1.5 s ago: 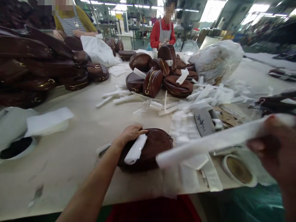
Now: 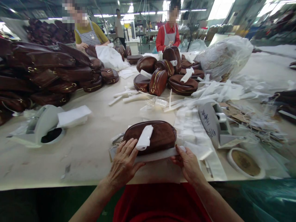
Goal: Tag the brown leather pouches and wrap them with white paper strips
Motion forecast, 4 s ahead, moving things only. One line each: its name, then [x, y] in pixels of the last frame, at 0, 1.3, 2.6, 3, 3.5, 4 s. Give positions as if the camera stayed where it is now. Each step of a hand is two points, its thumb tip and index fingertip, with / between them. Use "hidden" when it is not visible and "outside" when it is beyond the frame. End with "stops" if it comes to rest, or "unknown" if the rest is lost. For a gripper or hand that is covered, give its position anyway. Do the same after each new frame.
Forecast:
left hand: [142, 158]/[141, 144] [140, 152]/[143, 151] [143, 154]/[146, 149] [137, 143]/[147, 135] [148, 143]/[154, 138] [153, 143]/[155, 137]
right hand: [176, 145]/[179, 147] [166, 161]/[159, 156] [162, 149]/[155, 146] [162, 149]/[155, 146] [162, 149]/[155, 146] [156, 115]/[155, 116]

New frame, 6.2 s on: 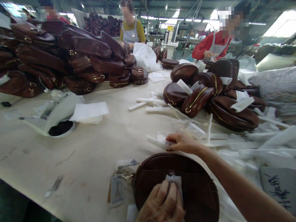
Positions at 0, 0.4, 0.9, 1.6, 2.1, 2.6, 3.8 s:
long white paper-wrapped strap: [166, 146] [163, 152] [163, 153] [164, 152] [164, 151] [165, 152] hidden
thin white paper band: [163, 138] [163, 146] [162, 143] [159, 147] [165, 146] [164, 147] [172, 163]
left hand: [182, 206]/[179, 194] [183, 207]/[179, 193] [181, 205]/[180, 191] [179, 203]/[179, 183] [180, 219]/[178, 182] outside/[178, 186] outside/[183, 178]
right hand: [169, 151]/[167, 148] [169, 155]/[167, 155] [165, 151]/[165, 156] [163, 150]/[164, 154] [164, 149]/[163, 154] [165, 149]/[164, 153] [171, 167]/[168, 153]

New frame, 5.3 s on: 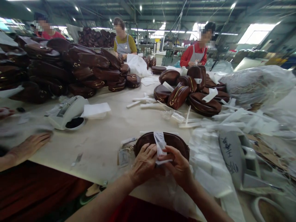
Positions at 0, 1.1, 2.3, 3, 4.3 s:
long white paper-wrapped strap: hidden [168, 169] [168, 169] [162, 168] [162, 168]
left hand: [163, 169]/[163, 151] [157, 163]/[165, 160] [156, 163]/[166, 160] [161, 169]/[167, 164] [163, 178]/[168, 172]
right hand: [164, 161]/[164, 148] [174, 182]/[169, 186] [175, 180]/[170, 181] [167, 185]/[160, 184] [172, 186]/[164, 183]

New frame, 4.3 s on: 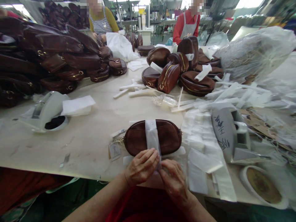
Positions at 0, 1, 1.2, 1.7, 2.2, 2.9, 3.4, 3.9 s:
left hand: [155, 166]/[160, 159] [157, 162]/[159, 158] [156, 159]/[158, 156] [149, 163]/[155, 159] [153, 162]/[160, 156] [155, 160]/[162, 155] [152, 160]/[161, 155] [152, 159]/[162, 155]
right hand: [165, 172]/[156, 170] [163, 178]/[155, 177] [163, 180]/[155, 184] [154, 149]/[153, 153] [154, 143]/[155, 149] [247, 144]/[247, 140] [264, 143]/[253, 150] [265, 176]/[261, 181]

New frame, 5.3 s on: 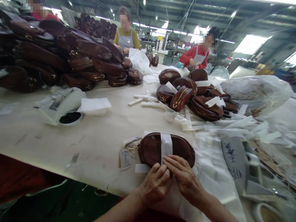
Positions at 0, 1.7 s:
thin white paper band: [166, 146] [167, 153]
left hand: [170, 180]/[171, 178] [152, 150]/[154, 135]
right hand: [176, 171]/[163, 162] [180, 159]/[184, 142]

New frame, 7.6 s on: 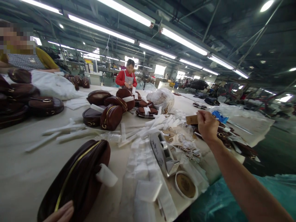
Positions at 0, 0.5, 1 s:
right hand: [198, 114]/[196, 112] [193, 115]/[191, 116] [192, 111]/[189, 111]

